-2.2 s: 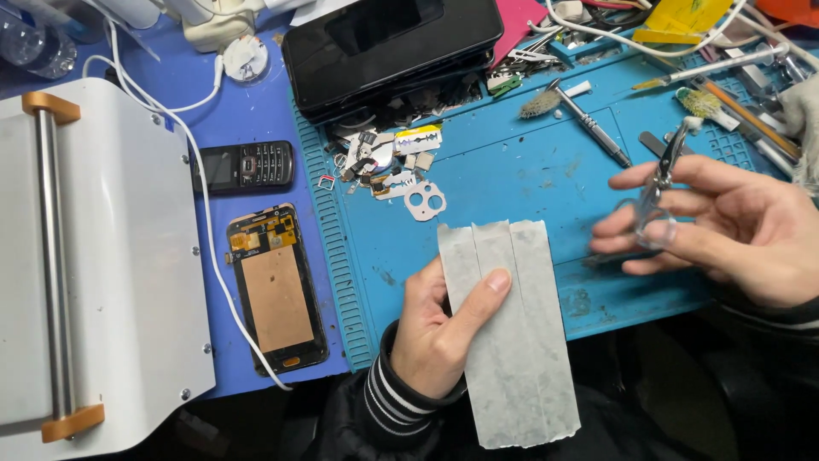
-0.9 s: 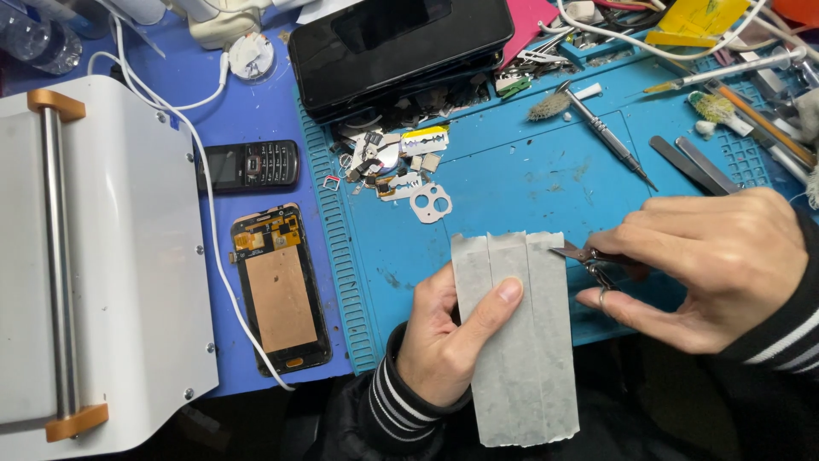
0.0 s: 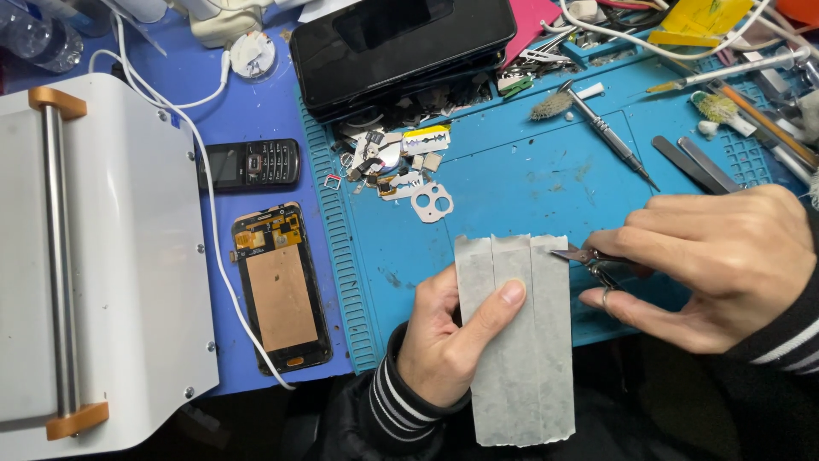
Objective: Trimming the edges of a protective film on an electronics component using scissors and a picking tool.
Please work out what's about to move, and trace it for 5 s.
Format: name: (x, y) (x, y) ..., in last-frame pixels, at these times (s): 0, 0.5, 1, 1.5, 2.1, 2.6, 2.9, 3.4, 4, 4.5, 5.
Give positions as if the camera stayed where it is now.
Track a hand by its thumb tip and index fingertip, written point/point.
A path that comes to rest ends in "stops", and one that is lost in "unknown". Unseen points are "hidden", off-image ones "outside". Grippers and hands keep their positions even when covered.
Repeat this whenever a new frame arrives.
tape-covered phone panel: (516, 341) (517, 341) (517, 342) (521, 345) (522, 349) (521, 351) (525, 353) (526, 356) (523, 358) (529, 356) (528, 354)
small metal scissors: (594, 260) (602, 262) (596, 263) (595, 265) (597, 267) (606, 269) (618, 269) (608, 275) (623, 276) (609, 281) (619, 282)
left hand: (513, 294)/(525, 289) (514, 298)/(526, 293) (513, 296)/(527, 301) (519, 305)/(532, 303) (519, 305)/(531, 305) (522, 308)/(532, 311) (524, 308)/(537, 306) (526, 314)/(539, 309) (530, 317)/(537, 319) (539, 319)/(549, 308) (540, 318)/(548, 312)
right hand: (604, 289)/(611, 249) (629, 294)/(604, 250) (614, 303)/(602, 255) (613, 306)/(602, 256) (615, 315)/(601, 268) (632, 314)/(614, 268) (646, 300)/(619, 268) (637, 320)/(617, 270) (651, 308)/(621, 275) (643, 323)/(619, 274) (650, 331)/(624, 272)

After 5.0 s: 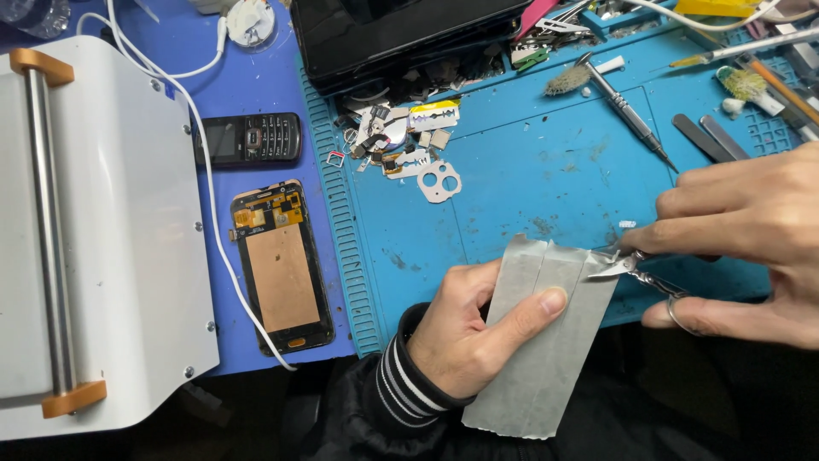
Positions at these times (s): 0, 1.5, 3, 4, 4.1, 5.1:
small metal scissors: (631, 266) (614, 272) (621, 269) (608, 263) (607, 268) (592, 262)
left hand: (552, 303)/(559, 297) (561, 313)/(559, 306) stops
right hand: (661, 316)/(637, 256) (656, 302)/(617, 254) (654, 311)/(626, 256) (641, 294)/(608, 261) (637, 302)/(607, 257) (625, 298)/(593, 260)

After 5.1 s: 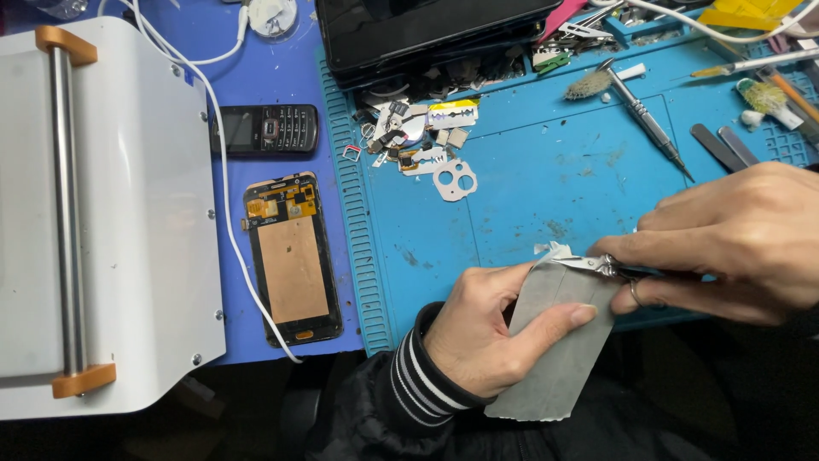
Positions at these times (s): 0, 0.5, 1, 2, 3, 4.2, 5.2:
tape-covered phone panel: (555, 336) (554, 344) (555, 345) (553, 352) (548, 365) stops
small metal scissors: (605, 265) (626, 276) (607, 277) (598, 279) (604, 289) (645, 254) (620, 284)
left hand: (578, 316)/(579, 300) (581, 315)/(587, 297) (583, 320)/(582, 312) (586, 323)/(577, 317) (591, 341)/(578, 327) (593, 341)/(593, 327) (597, 345)/(553, 349)
right hand: (638, 302)/(606, 263) (651, 331)/(623, 264) (634, 322)/(609, 257) (626, 321)/(610, 265) (636, 324)/(612, 274) (666, 321)/(639, 264) (656, 335)/(634, 292)

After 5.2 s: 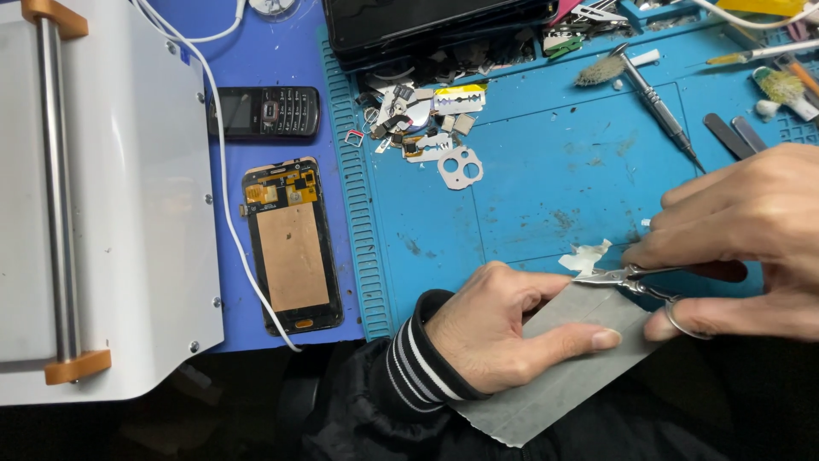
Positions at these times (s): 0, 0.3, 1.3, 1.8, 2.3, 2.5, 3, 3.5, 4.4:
tape-covered phone panel: (558, 359) (559, 358) (582, 261) stops
small metal scissors: (630, 278) (663, 251) (609, 277) (706, 202) (711, 224) stops
left hand: (605, 340)/(559, 344) (601, 338)/(602, 322) (587, 300)/(599, 274) (566, 277)/(574, 253) (558, 277)/(598, 235) (551, 283)/(600, 223) (557, 269)/(583, 208) (576, 280)/(596, 267) (549, 272)/(569, 246)
right hand: (662, 331)/(641, 287) (682, 299)/(653, 265) (631, 269)/(609, 243) (718, 233)/(680, 166) (572, 269)/(568, 197) (572, 241)/(557, 206) (575, 240)/(580, 191) (594, 273)/(589, 219) (574, 252)/(566, 193)

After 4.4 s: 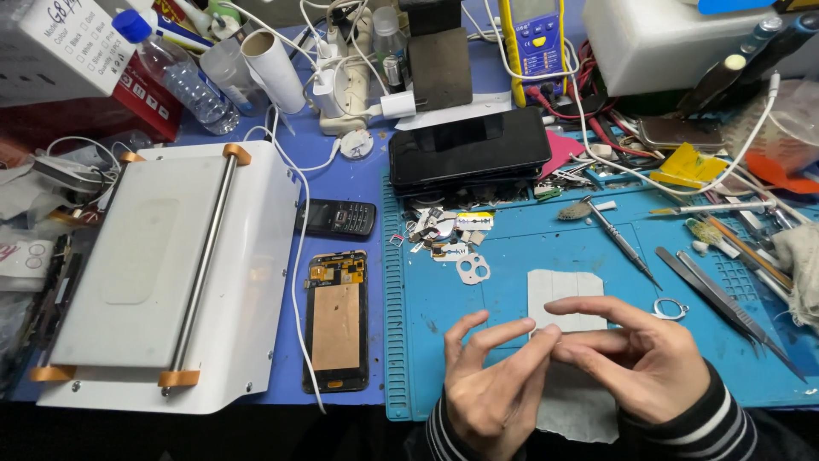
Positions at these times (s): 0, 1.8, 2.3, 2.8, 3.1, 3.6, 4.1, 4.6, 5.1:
tape-covered phone panel: (572, 355) (572, 355) (572, 355) (572, 355) (574, 366) (536, 394) (519, 394) (541, 340) (486, 308)
left hand: (546, 354)/(553, 328) (547, 368)/(555, 335) (553, 371)/(562, 344) (564, 381)/(567, 343) (557, 383)/(560, 344) (546, 381)/(518, 320) (537, 381)/(547, 347) (432, 326)/(526, 324) (530, 357)/(521, 305)

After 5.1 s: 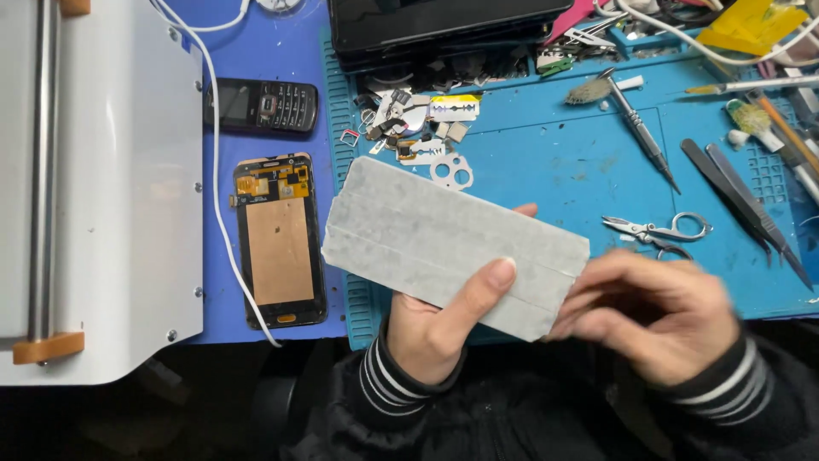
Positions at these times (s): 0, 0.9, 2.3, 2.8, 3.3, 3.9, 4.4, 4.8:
tape-covered phone panel: (454, 248) (430, 249) (439, 265) (531, 268) (698, 335) (633, 372) hidden hidden
small metal scissors: (654, 234) (637, 242) (573, 278) (635, 227) stops
silver tweezers: (752, 207) (752, 207) (752, 207) (752, 207) (752, 207) (752, 207) (716, 173) (755, 133)
left hand: (507, 278)/(499, 209) (494, 266)/(464, 189) (503, 280)/(489, 217) (523, 300)/(488, 254) (534, 317)/(533, 289) (531, 285)/(512, 281) (537, 294)/(522, 279) (519, 279)/(524, 266)
right hand: (581, 326)/(569, 288) (651, 270)/(655, 228) (550, 324)/(575, 306) (718, 243)/(726, 192) (646, 358)/(652, 340) (757, 171)/(782, 152) (711, 195)/(735, 181) (730, 167)/(754, 141)

